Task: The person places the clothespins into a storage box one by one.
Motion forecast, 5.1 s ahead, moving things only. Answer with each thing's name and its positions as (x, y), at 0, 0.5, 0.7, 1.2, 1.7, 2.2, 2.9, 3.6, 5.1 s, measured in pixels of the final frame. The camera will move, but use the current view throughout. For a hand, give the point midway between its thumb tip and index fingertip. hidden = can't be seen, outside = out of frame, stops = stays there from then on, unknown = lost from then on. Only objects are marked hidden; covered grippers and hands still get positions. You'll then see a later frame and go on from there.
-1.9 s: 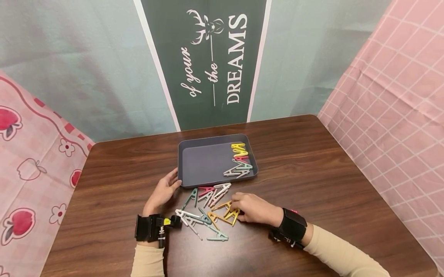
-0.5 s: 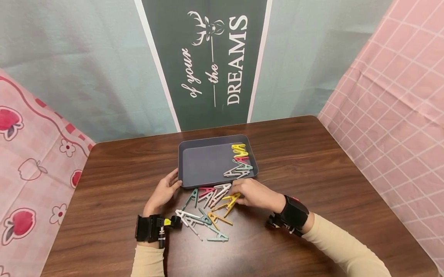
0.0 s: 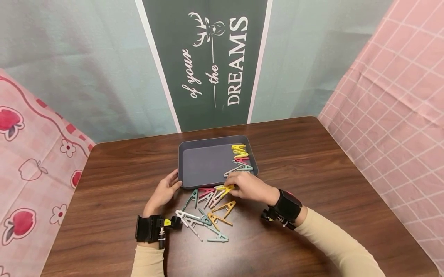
yellow clothespin: (224, 190) (221, 181) (219, 177) stops
right hand: (231, 192) (226, 183) (224, 179) (223, 177) (222, 179) (222, 179) (223, 179) (221, 180) (232, 211)

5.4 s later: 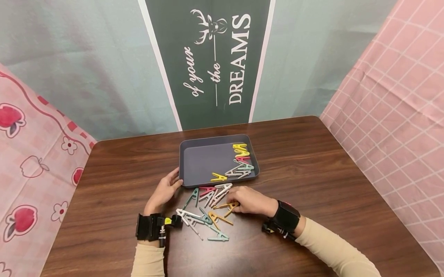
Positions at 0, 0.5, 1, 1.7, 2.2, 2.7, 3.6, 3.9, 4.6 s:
orange clothespin: (227, 208) (228, 204) (229, 193) (228, 181) (228, 167) stops
right hand: (234, 211) (236, 206) (237, 195) (238, 181) (237, 168) (235, 165) (235, 166) stops

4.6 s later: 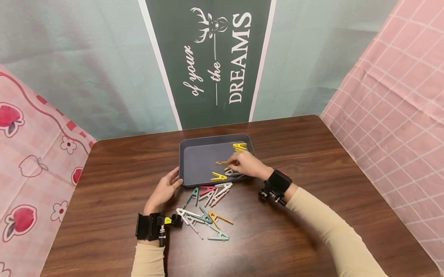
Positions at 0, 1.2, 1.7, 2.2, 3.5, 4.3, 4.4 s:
orange clothespin: (216, 217) (216, 217) (216, 217) (216, 217) (219, 217) (217, 210) (214, 207)
right hand: (233, 167) (226, 197) (224, 210) (221, 221) (224, 223) (222, 213) (220, 210)

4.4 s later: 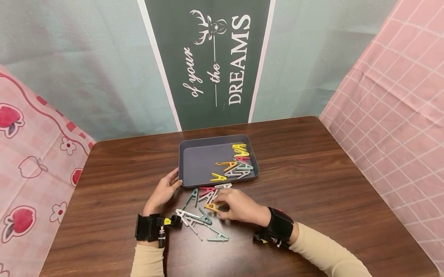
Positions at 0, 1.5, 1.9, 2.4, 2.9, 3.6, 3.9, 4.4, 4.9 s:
orange clothespin: (214, 208) (208, 175) stops
right hand: (220, 211) (213, 179) (212, 176) (211, 173) (212, 175) (213, 173) (217, 170) (227, 164) (252, 152)

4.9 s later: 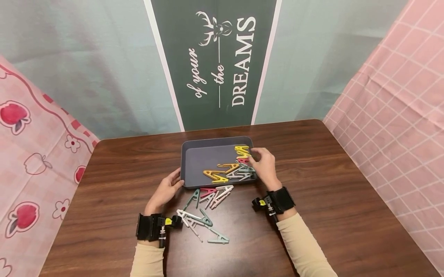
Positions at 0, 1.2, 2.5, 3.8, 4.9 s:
mint green clothespin: (220, 239) (220, 239) (220, 239) (223, 238) (227, 233)
left hand: (184, 176) (181, 168) (225, 196) (229, 241) (232, 240)
right hand: (254, 154) (262, 159) stops

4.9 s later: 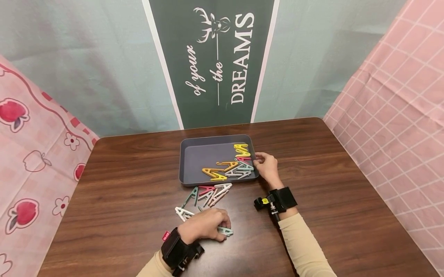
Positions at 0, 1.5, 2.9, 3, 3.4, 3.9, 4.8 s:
mint green clothespin: (225, 231) (207, 189) (200, 176) (200, 176) (203, 178) stops
left hand: (229, 239) (214, 192) (206, 177) (205, 178) (206, 180) (207, 180) (206, 176)

